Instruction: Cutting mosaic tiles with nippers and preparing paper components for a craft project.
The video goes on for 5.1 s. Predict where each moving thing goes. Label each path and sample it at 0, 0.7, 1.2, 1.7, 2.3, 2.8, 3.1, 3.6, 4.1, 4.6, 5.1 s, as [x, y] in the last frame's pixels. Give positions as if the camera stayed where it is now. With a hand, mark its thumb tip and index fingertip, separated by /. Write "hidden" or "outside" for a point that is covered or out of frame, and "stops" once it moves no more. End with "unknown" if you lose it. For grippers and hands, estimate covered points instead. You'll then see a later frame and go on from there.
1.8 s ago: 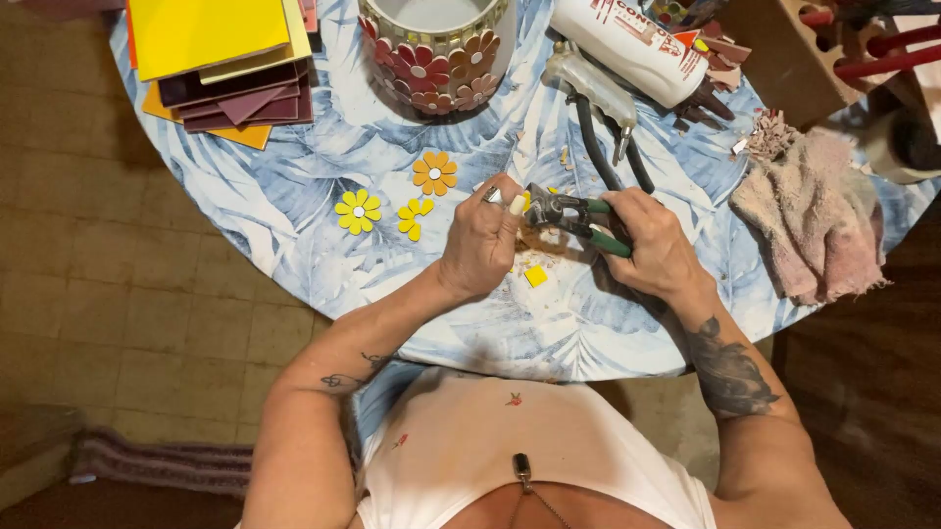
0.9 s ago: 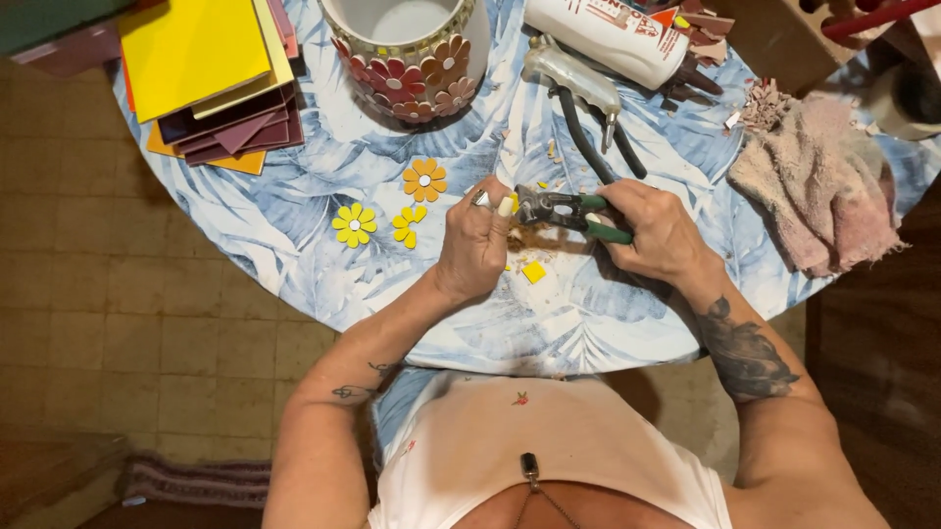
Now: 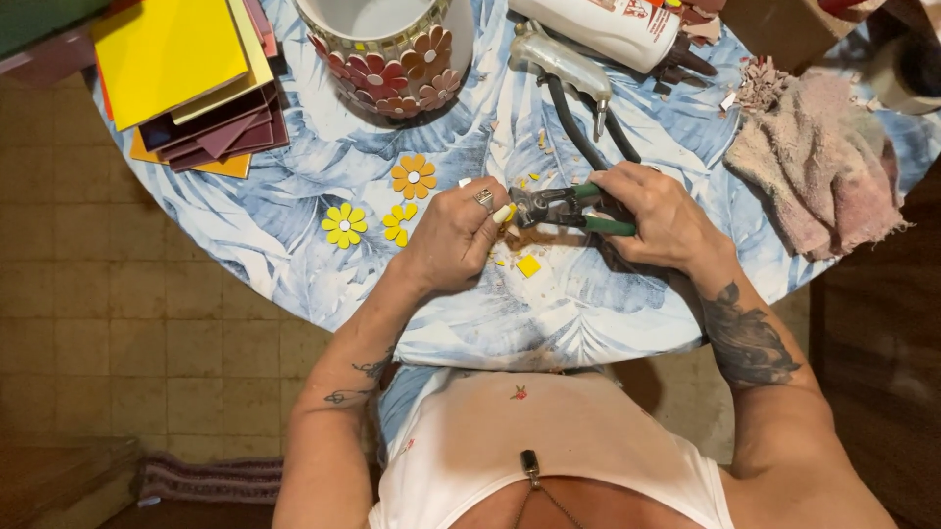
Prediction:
green-handled tile nippers: [570, 209] [568, 209] [568, 212] [565, 211] [567, 213] [592, 174] [592, 175] [568, 182] [584, 195] [592, 201] [595, 206]
yellow petal-shaped tile piece: [512, 210] [510, 212] [509, 214] [509, 215] [509, 215] [504, 194] [513, 200] [522, 219] [527, 223] [527, 223] [535, 216]
left hand: [501, 203]/[503, 229] [501, 205]/[500, 226] [499, 205]/[502, 232] [497, 206]/[499, 231] [495, 205]/[501, 231] [490, 195]/[500, 213] [504, 210]/[506, 220] [511, 225]/[517, 236] [507, 206]/[537, 221] [506, 198]/[535, 220] [515, 214]/[536, 224]
right hand: [590, 219]/[592, 184] [591, 219]/[593, 187] [597, 217]/[597, 201] [595, 219]/[590, 191] [597, 216]/[598, 204] [612, 195]/[603, 173] [586, 205]/[581, 181] [524, 218]/[522, 191] [521, 242]/[530, 200] [524, 240]/[544, 193] [530, 228]/[553, 190]

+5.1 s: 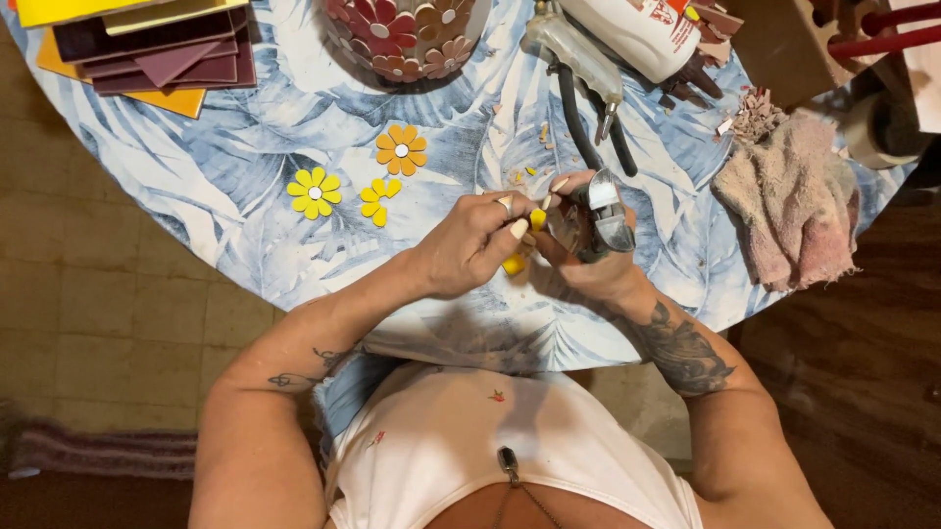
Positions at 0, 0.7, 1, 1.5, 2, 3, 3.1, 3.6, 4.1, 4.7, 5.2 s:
green-handled tile nippers: [606, 219] [616, 185] [616, 196] [589, 175] [589, 175] [671, 203] [741, 202] [670, 227] [580, 238] stops
yellow petal-shaped tile piece: [538, 219] [491, 231] [466, 220] [452, 217] [449, 232] hidden hidden hidden [521, 232] stops
left hand: [524, 215]/[540, 228] [488, 218]/[502, 206] [437, 201]/[479, 205] [396, 207]/[459, 201] [402, 222]/[459, 206] [516, 244]/[518, 252] [522, 243]/[513, 257] [516, 222]/[515, 251] [512, 209]/[518, 237] stops
right hand: [527, 229]/[559, 193] [602, 233]/[656, 178] [598, 237]/[660, 196] [538, 229]/[559, 194] [455, 231]/[447, 219] [659, 239]/[669, 231] [744, 253]/[743, 258] [641, 269]/[657, 222] [614, 261]/[605, 228] [611, 258]/[608, 228] [605, 253]/[614, 247]

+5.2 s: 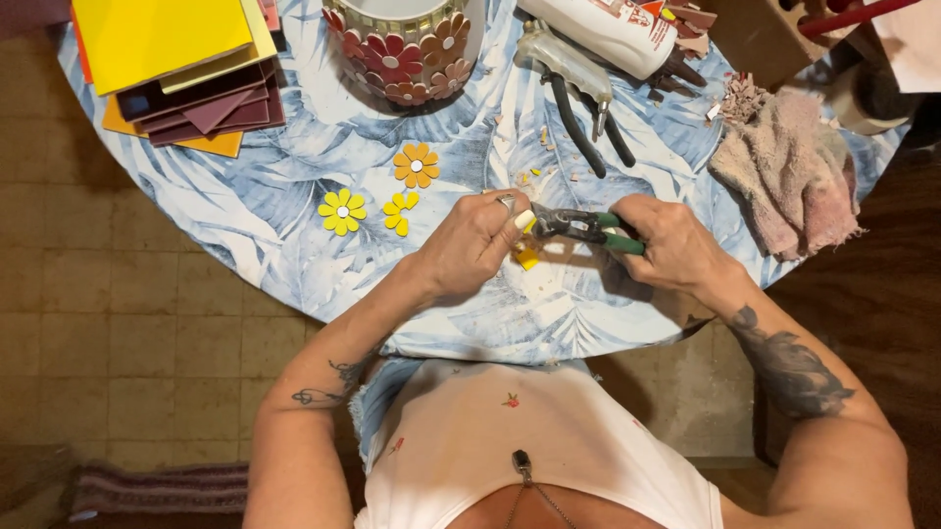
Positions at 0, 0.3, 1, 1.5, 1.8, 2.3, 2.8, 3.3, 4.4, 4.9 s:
green-handled tile nippers: [585, 228] [591, 227] [588, 226] [580, 216] [612, 216] [623, 223] [589, 227] [587, 234] [592, 236] [614, 220]
left hand: [522, 207]/[530, 234] [530, 206]/[535, 231] [528, 212]/[529, 238] [515, 206]/[519, 226] [525, 220]/[530, 243] [538, 222]/[545, 251] [514, 219]/[520, 246] [529, 221]/[535, 246] [539, 222]/[545, 243] [538, 252]/[533, 275]
right hand: [613, 240]/[620, 234] [612, 238]/[609, 217] [614, 241]/[614, 221] [617, 234]/[609, 212] [562, 248]/[569, 226] [546, 247]/[568, 216] [608, 245]/[613, 225] [610, 249]/[615, 226] [611, 250]/[615, 233] [623, 250]/[631, 213]

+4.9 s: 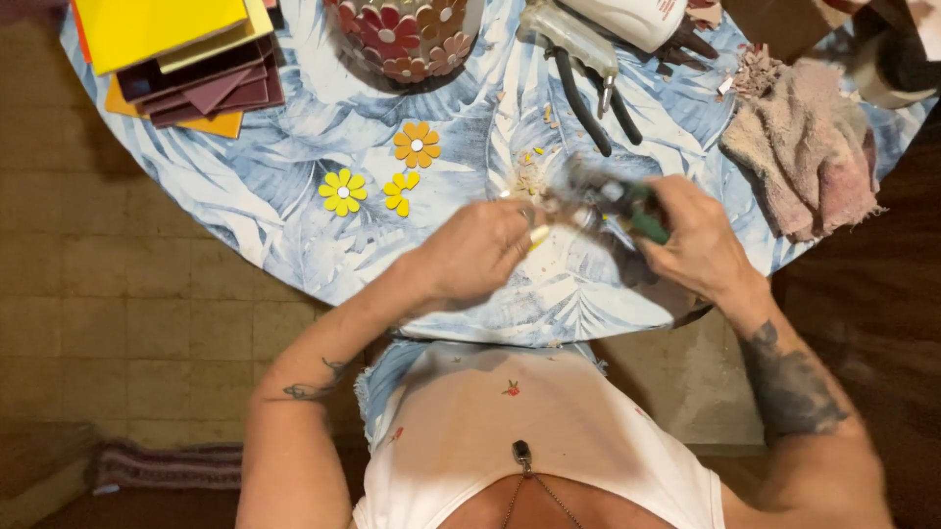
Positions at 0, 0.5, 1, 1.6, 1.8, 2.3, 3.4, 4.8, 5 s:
green-handled tile nippers: [617, 200] [687, 168] stops
yellow petal-shaped tile piece: hidden hidden hidden [436, 207] [425, 205] [413, 206] stops
left hand: [537, 231]/[533, 255] [496, 265]/[497, 269] [420, 266]/[441, 258] [362, 246]/[373, 242] [368, 250]/[377, 236] [371, 241]/[374, 217] [379, 240]/[381, 223] [513, 271]/[524, 253] [513, 277]/[519, 261]
right hand: [627, 230]/[635, 192] [645, 188]/[692, 156] [421, 233]/[413, 227] [422, 217]/[425, 197] [412, 205]/[414, 196] [402, 209]/[402, 196] [402, 212]/[401, 191] [533, 253]/[542, 244] [536, 266]/[539, 257]

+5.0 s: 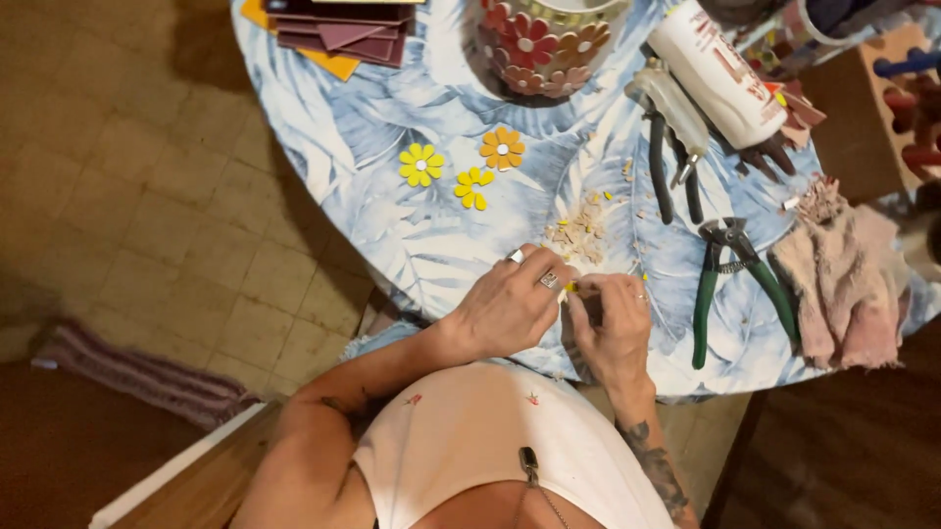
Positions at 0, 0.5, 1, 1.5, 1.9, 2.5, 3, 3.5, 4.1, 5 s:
green-handled tile nippers: [732, 264] [732, 264] [733, 266] [814, 274] [776, 273] [697, 276] [672, 186] [638, 201] [638, 206] [646, 199]
small yellow square tile: [570, 287] [569, 269] [567, 252] [576, 247] [587, 257] [619, 261] [613, 144] [628, 166] [630, 181] [623, 177]
left hand: [556, 295]/[567, 283] [553, 292]/[562, 282] [554, 250]/[565, 236] [567, 264]/[575, 239] [577, 259]/[587, 246] [612, 264]/[625, 233] [606, 145]/[615, 120] [628, 169]/[632, 150] [625, 179]/[632, 166] [621, 174]/[623, 161]
right hand: [572, 295]/[580, 288] [573, 289]/[579, 280] [686, 265]/[716, 276] [807, 314]/[812, 326] [764, 311]/[781, 329] [696, 296]/[694, 287] [708, 232]/[702, 197] [672, 234]/[684, 207] [678, 240]/[685, 213] [669, 237]/[684, 196]

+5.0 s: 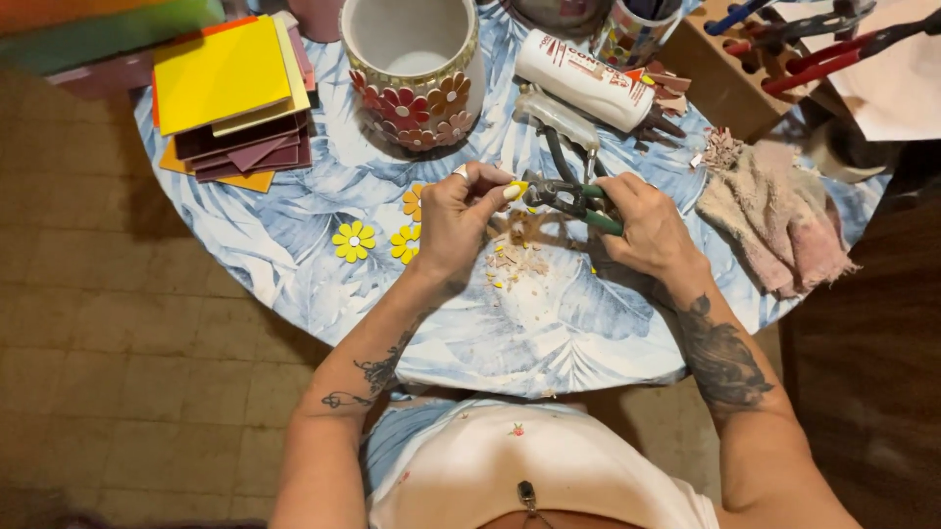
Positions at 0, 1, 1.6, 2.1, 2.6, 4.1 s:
left hand: [516, 188]/[513, 176] [510, 199]/[514, 187] [508, 192]/[514, 180] [505, 194]/[514, 186] [511, 198]/[520, 188] [508, 194]/[509, 215]
right hand: [598, 227]/[594, 187] [608, 227]/[605, 215] [593, 226]/[587, 187] [598, 227]/[591, 192] [610, 229]/[599, 210] [604, 234]/[598, 221]

